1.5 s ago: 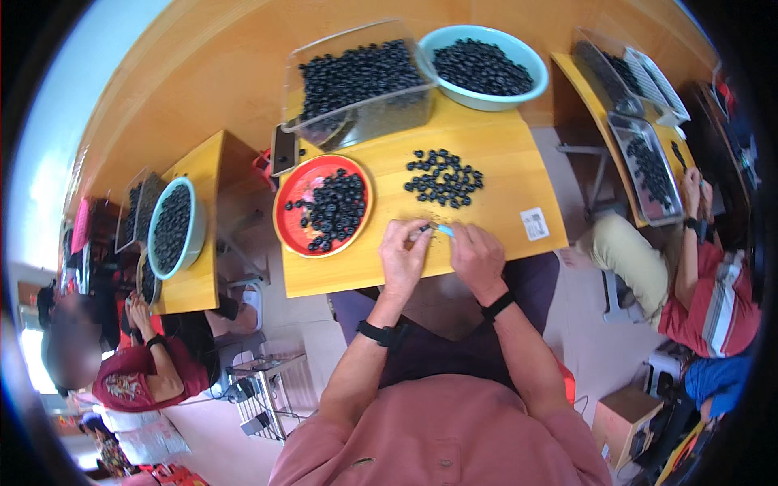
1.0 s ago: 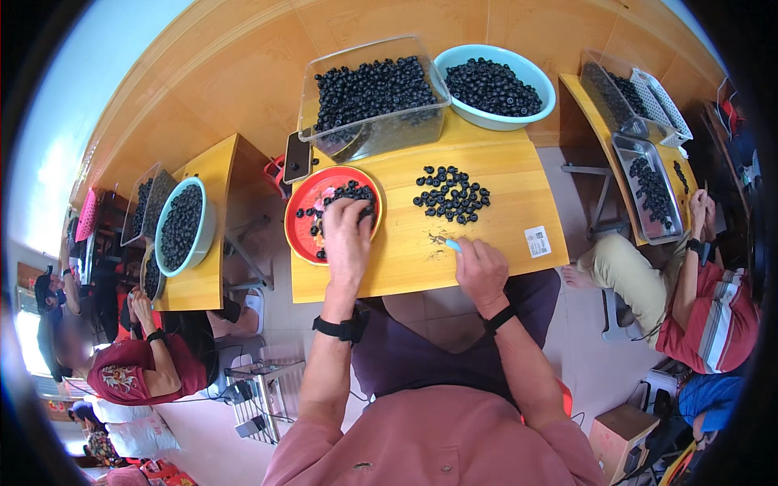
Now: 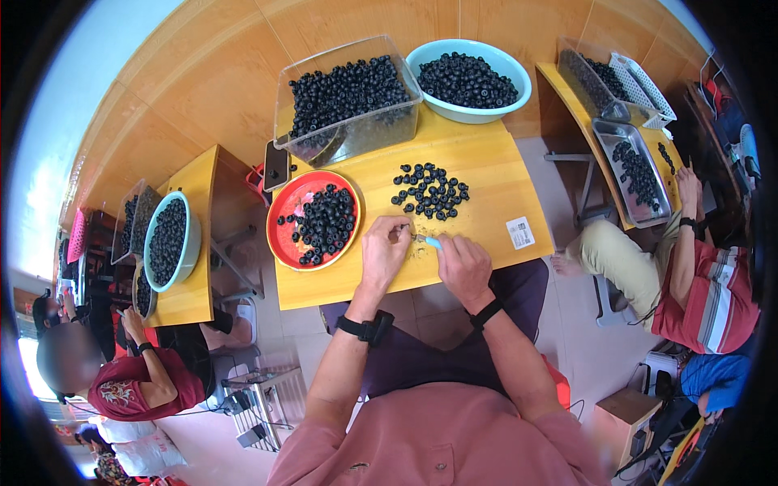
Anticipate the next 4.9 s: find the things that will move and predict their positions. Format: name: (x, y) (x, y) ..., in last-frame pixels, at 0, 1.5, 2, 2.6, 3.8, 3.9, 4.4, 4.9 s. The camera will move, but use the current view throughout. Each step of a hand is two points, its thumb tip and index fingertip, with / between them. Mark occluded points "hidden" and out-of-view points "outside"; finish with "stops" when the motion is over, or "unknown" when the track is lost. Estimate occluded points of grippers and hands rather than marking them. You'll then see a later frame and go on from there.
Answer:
small black ring-shaped piece: (400, 228) (417, 241) (414, 239) (413, 239) hidden hidden hidden hidden
small black ring-shaped piece: (396, 200) (396, 200) (396, 200) (396, 200) (399, 223) (404, 230) (407, 233) (413, 238)
left hand: (407, 229)/(406, 220) (418, 247)/(412, 232) (418, 243)/(407, 236) (416, 244)/(410, 235) (402, 226)/(391, 224) (406, 235)/(399, 230) (413, 239)/(407, 226) (417, 243)/(408, 231)

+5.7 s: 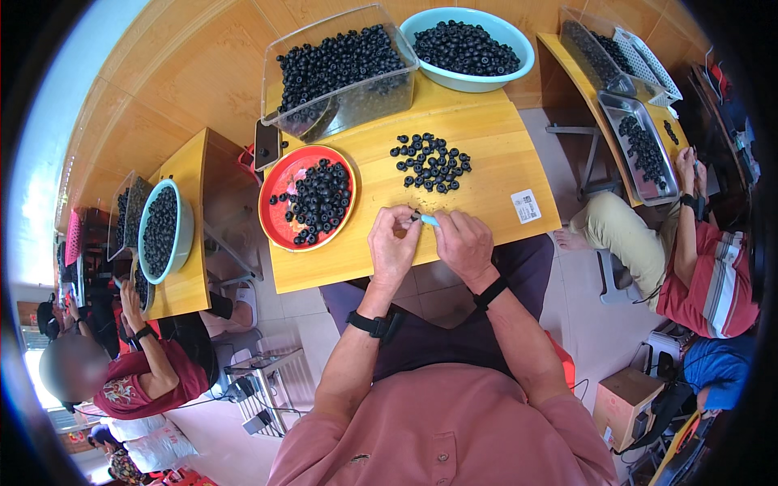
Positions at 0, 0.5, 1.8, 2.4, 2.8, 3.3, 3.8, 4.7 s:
small black ring-shaped piece: (408, 181) (408, 181) (408, 181) (408, 181) (408, 181) (408, 181) (408, 181) (403, 201)
left hand: (418, 221)/(409, 212) (411, 215)/(404, 206) (410, 218)/(404, 205) (417, 222)/(409, 207) (417, 222)/(405, 212) (418, 221)/(406, 213) (321, 197)/(315, 186) (408, 206)/(401, 200)

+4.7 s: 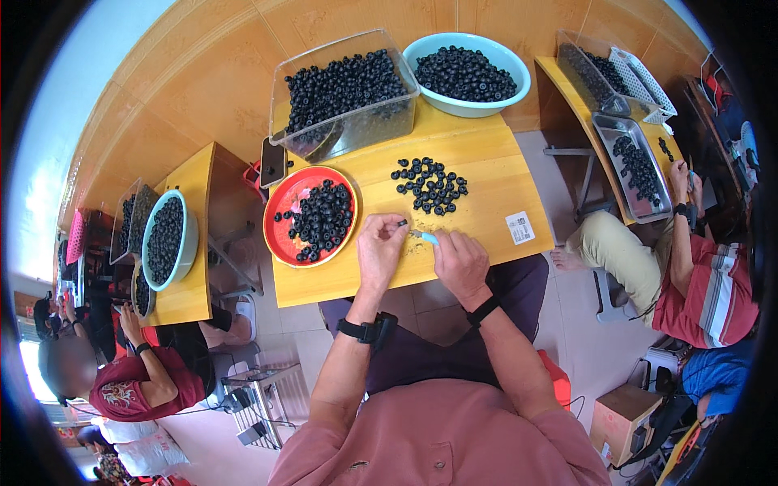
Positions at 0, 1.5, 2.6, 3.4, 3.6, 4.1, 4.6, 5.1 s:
small knife with light blue handle: (428, 238) (425, 240) (456, 226) (449, 225) stops
small black ring-shaped piece: (401, 222) (413, 236) hidden hidden hidden hidden hidden hidden
small black ring-shaped piece: (401, 188) (401, 188) (401, 188) (397, 189) (398, 193) (397, 203) (396, 203) (408, 226)
left hand: (406, 228)/(400, 222) (415, 241)/(408, 228) (353, 224)/(348, 218) (400, 196)/(396, 183) (400, 198)/(394, 188) (401, 207)/(392, 194) (399, 214)/(393, 202) (413, 232)/(409, 219)
right hand: (438, 243)/(439, 234) (434, 244)/(436, 238) (464, 234)/(465, 224) (455, 231)/(458, 225) stops

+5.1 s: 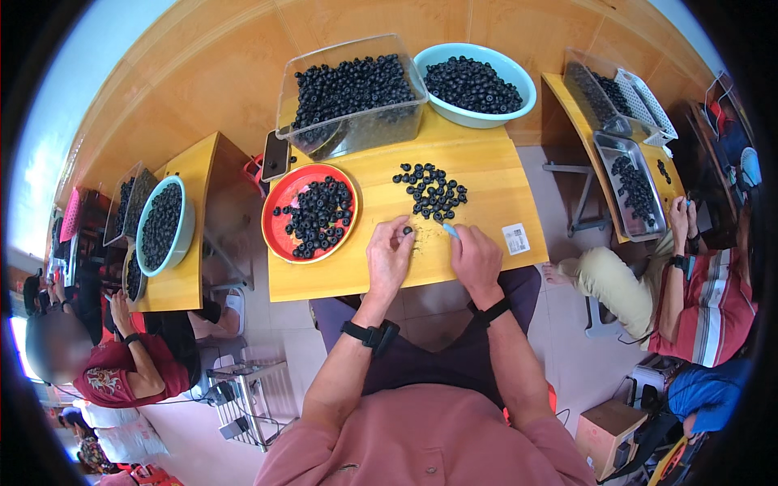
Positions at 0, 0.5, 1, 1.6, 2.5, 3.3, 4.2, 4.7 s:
small knife with light blue handle: (449, 230) (428, 242) (428, 243) (430, 238) (433, 243) (428, 245) (434, 239) (433, 237)
left hand: (412, 236)/(408, 223) (416, 239)/(411, 226) (416, 244)/(410, 227) (415, 240)/(407, 229) (415, 243)/(410, 234) (417, 245)/(415, 231) (399, 239)/(395, 231) (404, 215)/(399, 199)
right hand: (454, 236)/(458, 231) (436, 245)/(439, 241) (435, 247)/(437, 242) (438, 244)/(440, 238) (440, 248)/(444, 240) (437, 248)/(438, 241) (443, 244)/(445, 238) (441, 243)/(443, 237)

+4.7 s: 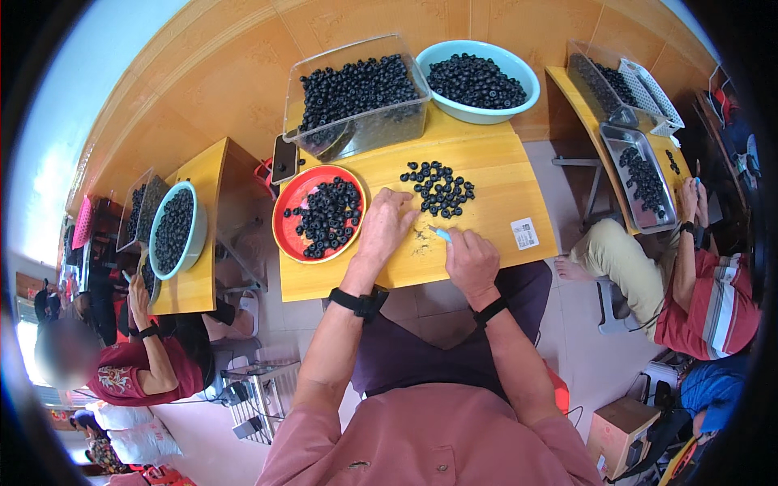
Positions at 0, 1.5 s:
left hand: (413, 213)/(407, 197) (429, 238)/(425, 220)

